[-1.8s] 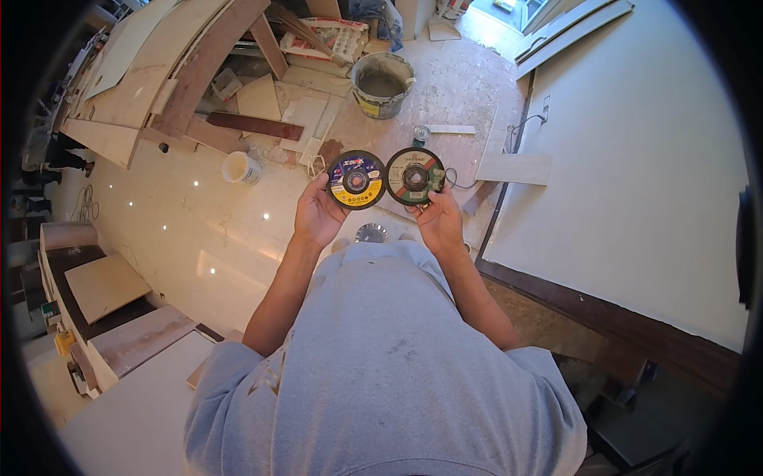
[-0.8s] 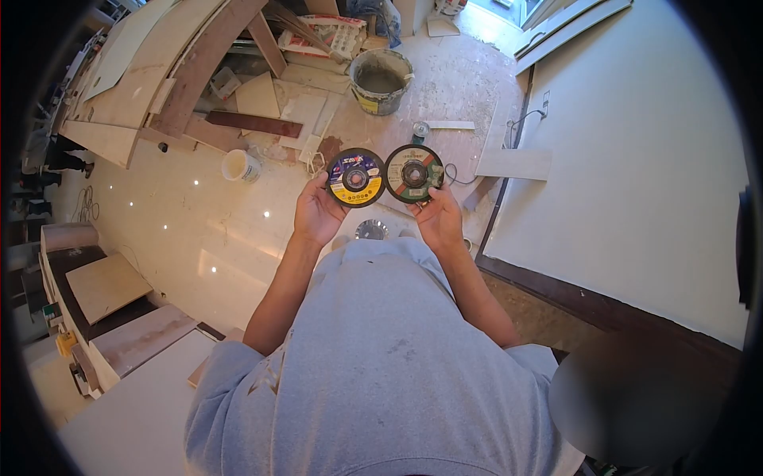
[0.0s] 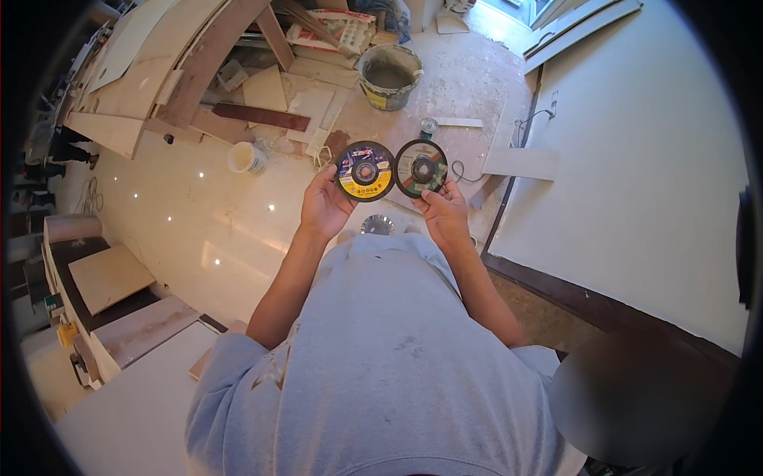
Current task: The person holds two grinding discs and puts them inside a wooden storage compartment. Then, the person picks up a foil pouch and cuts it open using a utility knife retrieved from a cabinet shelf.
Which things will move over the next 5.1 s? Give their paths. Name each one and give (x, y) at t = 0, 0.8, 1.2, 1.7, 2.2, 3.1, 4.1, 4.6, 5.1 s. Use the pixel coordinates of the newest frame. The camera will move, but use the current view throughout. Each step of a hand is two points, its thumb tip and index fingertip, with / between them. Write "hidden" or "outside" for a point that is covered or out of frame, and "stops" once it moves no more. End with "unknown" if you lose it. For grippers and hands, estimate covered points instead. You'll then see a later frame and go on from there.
right hand: (426, 192)/(433, 172) (426, 190)/(435, 169) (432, 186)/(434, 169) (428, 186)/(433, 169) (432, 185)/(435, 166) (435, 184)/(435, 165) (442, 184)/(437, 164) stops

